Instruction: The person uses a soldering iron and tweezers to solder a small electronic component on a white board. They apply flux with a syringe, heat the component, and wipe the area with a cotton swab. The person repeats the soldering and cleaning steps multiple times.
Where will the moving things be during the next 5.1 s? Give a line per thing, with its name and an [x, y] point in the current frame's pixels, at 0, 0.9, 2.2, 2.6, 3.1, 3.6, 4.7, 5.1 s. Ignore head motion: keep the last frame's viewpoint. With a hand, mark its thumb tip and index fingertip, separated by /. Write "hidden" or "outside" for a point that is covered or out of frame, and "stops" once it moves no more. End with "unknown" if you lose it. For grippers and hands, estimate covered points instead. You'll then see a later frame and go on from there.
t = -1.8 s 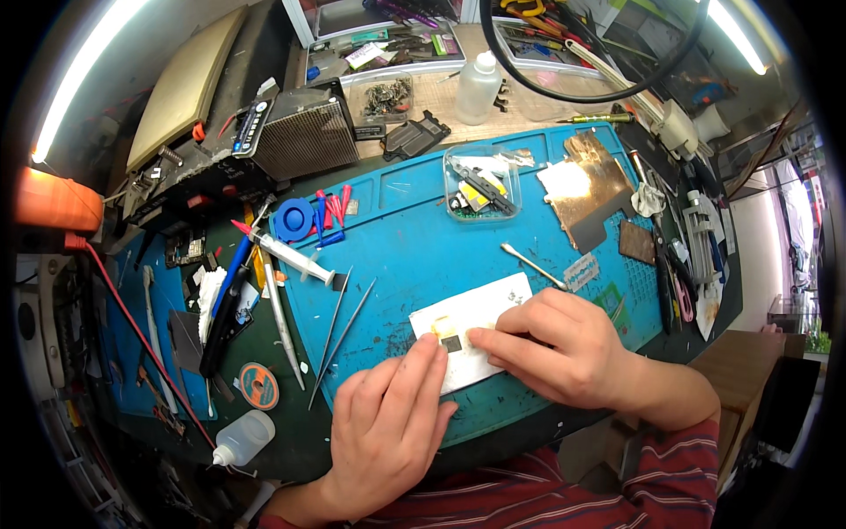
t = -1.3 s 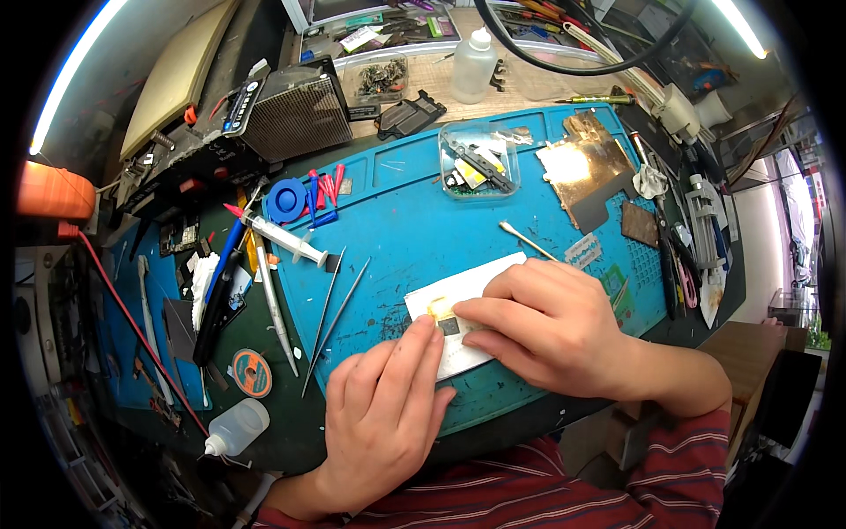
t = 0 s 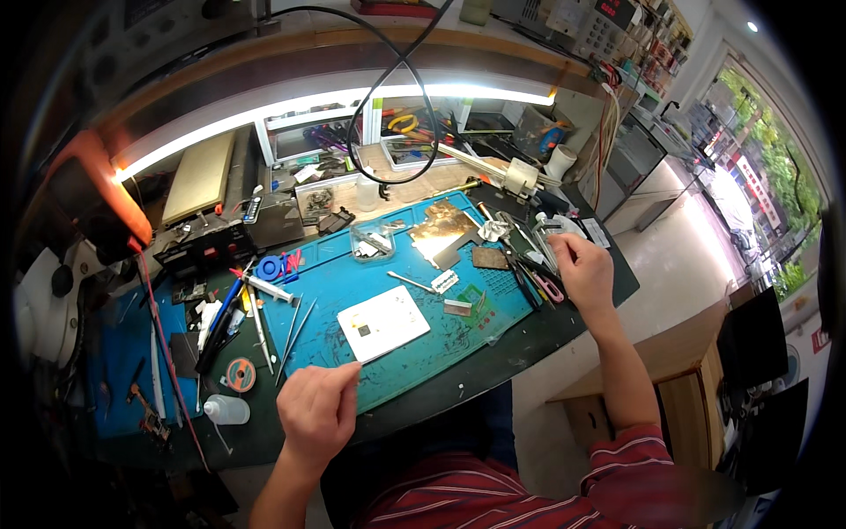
flux syringe with pink tip: [268, 287] [268, 287] [268, 287] [255, 282] [367, 255] [391, 290] [393, 312] [393, 313]
left hand: [351, 379]/[356, 372] [261, 362]/[252, 333] [239, 407]/[237, 402] [164, 347]/[157, 326] [334, 391]/[339, 369] [367, 378]/[360, 350] [385, 394]/[370, 348] [385, 394]/[370, 348]
right hand: [554, 244]/[553, 240] [511, 262]/[502, 249] [456, 271]/[437, 256] [274, 309]/[284, 291] [383, 267]/[369, 250] [412, 297]/[397, 282] [422, 292]/[395, 280] [421, 295]/[396, 282]

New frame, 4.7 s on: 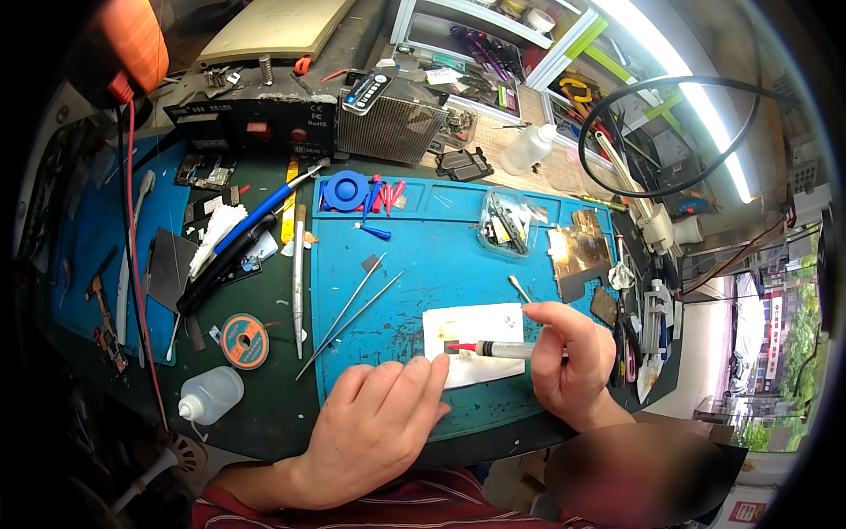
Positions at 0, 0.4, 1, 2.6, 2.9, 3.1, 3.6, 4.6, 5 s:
flux syringe with pink tip: [508, 349] [508, 350] [508, 353] [511, 357] [511, 356] [511, 356] [590, 297] [611, 340] [603, 314]
small squeeze bottle with needle tip: [211, 395] [211, 395] [211, 395] [211, 395] [211, 395] [211, 395] [211, 395] [216, 387] [65, 306]
right hand: [541, 327]/[529, 306] [538, 329]/[530, 310] [537, 336]/[529, 320] [536, 344]/[529, 327] [535, 344]/[529, 327] [534, 345]/[529, 326] [606, 332]/[612, 298] [615, 363]/[627, 340] [599, 359]/[605, 338]

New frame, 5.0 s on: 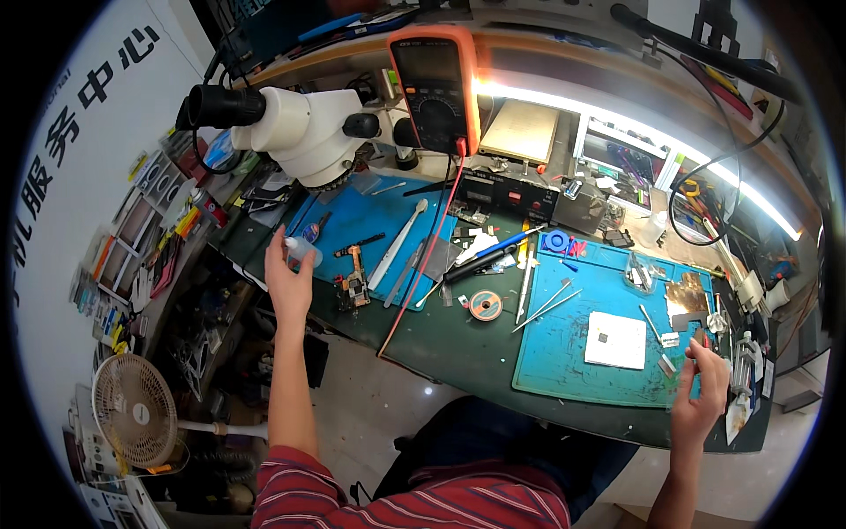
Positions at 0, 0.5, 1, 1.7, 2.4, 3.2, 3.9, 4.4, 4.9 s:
flux syringe with pink tip: [702, 346] [705, 360] [707, 373] stops
orange desoldering wick spool: [485, 305] [485, 305] [490, 314] [526, 394] [548, 323] hidden hidden hidden hidden
blue and yellow soldering iron: hidden hidden hidden hidden hidden [663, 392] [642, 409] stops
left hand: [314, 255]/[287, 228] [483, 309]/[480, 282] [503, 290]/[505, 293] [559, 378]/[557, 380] [573, 320]/[576, 317] [577, 337]/[586, 328] [566, 357]/[582, 345] [563, 362]/[580, 350] [564, 368]/[581, 353]
right hand: [694, 367]/[696, 346] [681, 352]/[681, 333] [654, 364]/[656, 345] [580, 376]/[578, 363] [731, 53]/[720, 50] [648, 408]/[668, 379] [623, 413]/[640, 391] stops

